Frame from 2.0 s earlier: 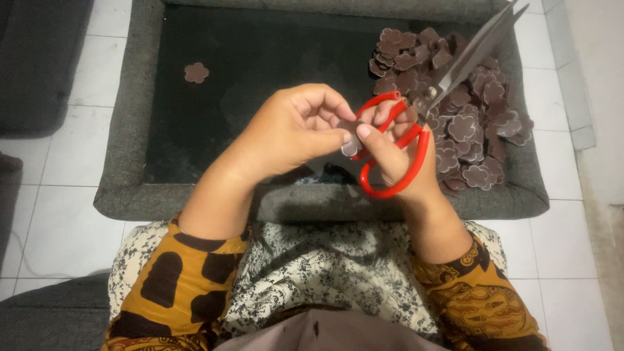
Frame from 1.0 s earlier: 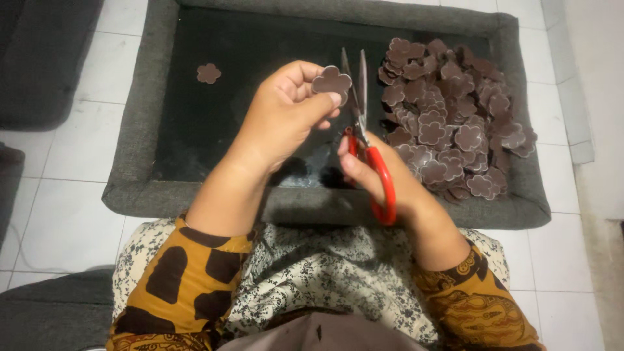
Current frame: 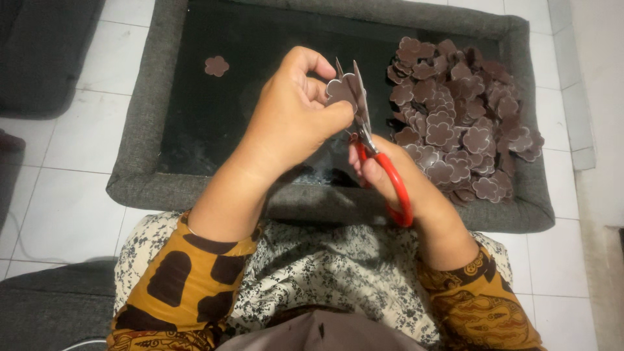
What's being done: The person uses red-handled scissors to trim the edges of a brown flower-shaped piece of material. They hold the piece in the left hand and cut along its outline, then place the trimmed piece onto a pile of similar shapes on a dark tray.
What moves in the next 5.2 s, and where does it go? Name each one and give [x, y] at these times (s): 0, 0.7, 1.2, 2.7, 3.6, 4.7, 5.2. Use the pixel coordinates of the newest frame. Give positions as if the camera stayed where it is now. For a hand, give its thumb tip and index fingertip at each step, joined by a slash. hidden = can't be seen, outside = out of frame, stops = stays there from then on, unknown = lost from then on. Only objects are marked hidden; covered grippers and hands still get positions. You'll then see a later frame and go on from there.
red-handled scissors: [365, 139] [364, 140] [367, 137] [380, 127] [410, 114] [398, 117] [404, 120]
brown flower-shaped piece: [344, 93] [341, 91] [349, 95] [354, 104] [361, 129] stops
left hand: [347, 107]/[330, 73] [342, 101]/[330, 74] [348, 96]/[345, 96] [354, 102]/[354, 96] [359, 144]/[361, 107] [344, 124]/[356, 114] [345, 127]/[356, 118]
right hand: [367, 165]/[355, 165] [364, 164]/[358, 166] [371, 162]/[352, 160] [383, 138]/[360, 155] [377, 136]/[374, 135] [367, 134]/[369, 149] [371, 140]/[371, 152]

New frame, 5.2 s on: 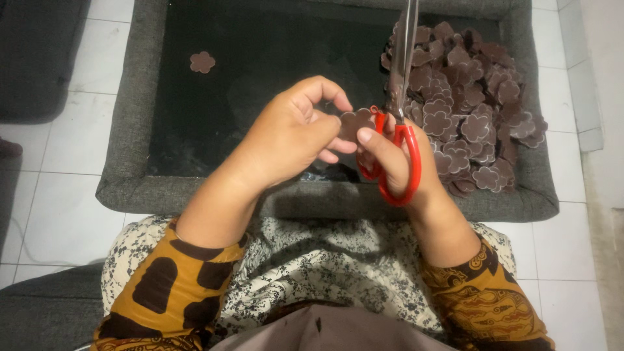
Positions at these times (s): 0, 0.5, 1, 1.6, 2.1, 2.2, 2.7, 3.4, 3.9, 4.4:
red-handled scissors: [398, 111] [372, 123] [358, 131] [356, 135] [355, 138] [355, 138] [353, 137] [359, 132] [352, 139] [353, 140]
brown flower-shaped piece: [356, 125] [336, 100] [328, 96] [330, 91] [329, 96] [329, 95] [329, 94] [338, 76] [336, 90] [337, 91]
left hand: [337, 121]/[348, 111] [329, 98]/[326, 90] [330, 101]/[331, 74] [328, 94]/[306, 63] [328, 96]/[303, 67] [329, 97]/[303, 67] [327, 95]/[302, 66] [334, 88]/[332, 77] [326, 100]/[305, 75] [325, 104]/[299, 79]
right hand: [364, 133]/[365, 145] [344, 149]/[355, 154] [344, 161]/[339, 160] [346, 166]/[340, 159] [357, 166]/[345, 163] [360, 166]/[345, 165] [358, 165]/[348, 165] [365, 157]/[344, 158] [366, 169]/[344, 168] [368, 170]/[349, 172]

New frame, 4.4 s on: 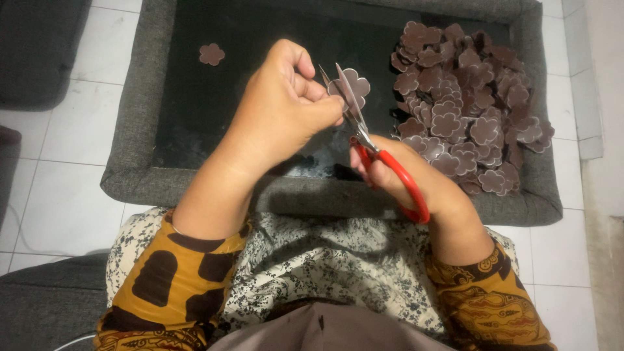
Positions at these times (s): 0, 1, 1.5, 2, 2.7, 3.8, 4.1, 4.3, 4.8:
red-handled scissors: [363, 138] [365, 134] [446, 94] [449, 99] [471, 101] [465, 95] stops
brown flower-shaped piece: [349, 89] [341, 66] [368, 95] [367, 98] [378, 100] [376, 103] [371, 104] [369, 102] [378, 119]
left hand: [336, 101]/[311, 75] [332, 81]/[310, 59] [357, 105]/[347, 101] [356, 106]/[346, 107] [375, 113]/[362, 109] [344, 98]/[340, 72] [356, 104]/[348, 83] [355, 100]/[348, 80] [360, 132]/[365, 132]
right hand: [378, 169]/[357, 170] [374, 165]/[356, 160] [379, 116]/[398, 103] [379, 121]/[402, 109] [399, 105]/[421, 101] [389, 114]/[415, 105] [393, 112]/[409, 109] [402, 109]/[410, 109] [394, 117]/[415, 103]

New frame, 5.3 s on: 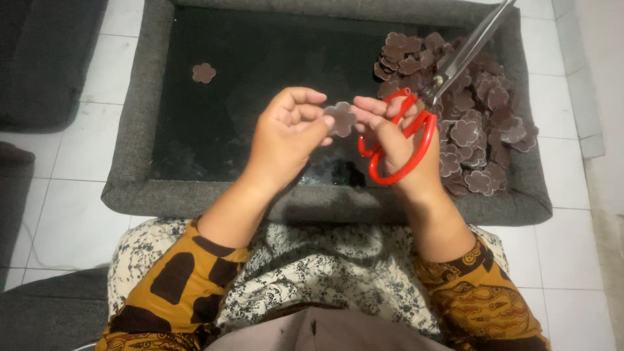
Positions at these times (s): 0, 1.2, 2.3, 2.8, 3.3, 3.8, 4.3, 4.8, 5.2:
red-handled scissors: [432, 96] [442, 108] [362, 130] [436, 109] [421, 90] [393, 127] [439, 104] [408, 96] [420, 113]
brown flower-shaped piece: [340, 119] [203, 75] stops
brown piece with white flower outline: hidden hidden hidden hidden [358, 115] [360, 107] [361, 111] [350, 102] [356, 114]
left hand: [328, 121]/[322, 99] [331, 127]/[304, 70] [455, 151]/[462, 116] [397, 111]/[406, 103] [348, 115]/[366, 105] [368, 131]/[359, 91] [350, 119]/[359, 95] [342, 108]/[348, 98] [349, 120]/[356, 101]
right hand: [380, 117]/[387, 110] [398, 115]/[408, 114] [346, 153]/[356, 146] [383, 136]/[386, 142] [379, 118]/[396, 111] [362, 131]/[379, 120] [388, 119]/[405, 115] [368, 118]/[386, 111] [371, 131]/[386, 124]

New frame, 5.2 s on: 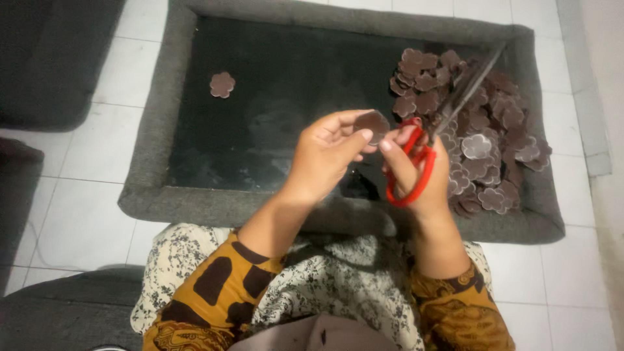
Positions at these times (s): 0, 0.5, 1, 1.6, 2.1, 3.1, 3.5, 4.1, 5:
red-handled scissors: [436, 130] [416, 124] [417, 90] [374, 130] stops
brown piece with white flower outline: [371, 128] [358, 132] [363, 75] [353, 79] [351, 86] [361, 88] [358, 87] [357, 86] [351, 85]
left hand: [365, 133]/[372, 115] [355, 139]/[361, 125] [363, 84]/[364, 66] [347, 88]/[352, 84] [355, 93]/[343, 94] [362, 94]/[350, 104] [362, 93]/[348, 103] [360, 90]/[349, 99] [354, 91]/[343, 95]
right hand: [386, 145]/[401, 139] [373, 147]/[387, 139] [377, 114]/[389, 108] [355, 155]/[351, 147] [354, 159]/[345, 148] [373, 145]/[347, 150] [371, 145]/[351, 151] [373, 141]/[357, 154] [368, 139]/[360, 154]

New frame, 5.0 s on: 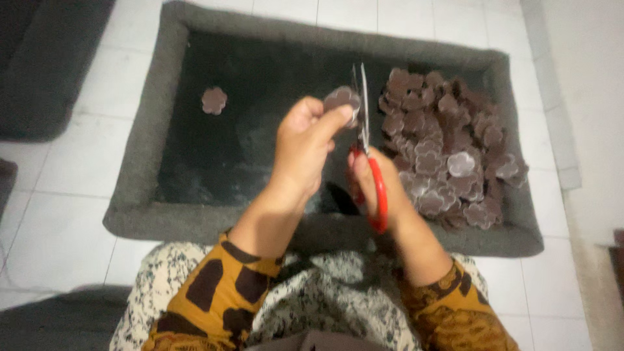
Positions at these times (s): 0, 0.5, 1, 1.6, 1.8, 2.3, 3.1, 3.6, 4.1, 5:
red-handled scissors: [364, 148] [362, 150] [358, 151] [353, 152] stops
brown piece with white flower outline: [342, 104] [342, 109] [340, 109] [336, 112] [334, 112] [334, 110] [334, 110] [330, 109] [325, 103] [332, 106]
left hand: [345, 110]/[334, 113] [347, 115]/[339, 115] [344, 112]/[336, 114] [339, 117]/[331, 120] [337, 118]/[330, 120] [337, 116]/[330, 116] [335, 115]/[329, 115] [331, 112]/[325, 112] [327, 107]/[322, 106] [337, 112]/[331, 108]
right hand: [359, 156]/[350, 170] [355, 160]/[347, 169] [354, 161]/[344, 173] [348, 161]/[338, 172] [347, 161]/[337, 171] [347, 160]/[339, 171] [350, 164]/[343, 174] [347, 163]/[342, 173] [343, 164]/[341, 176] [350, 168]/[343, 176]

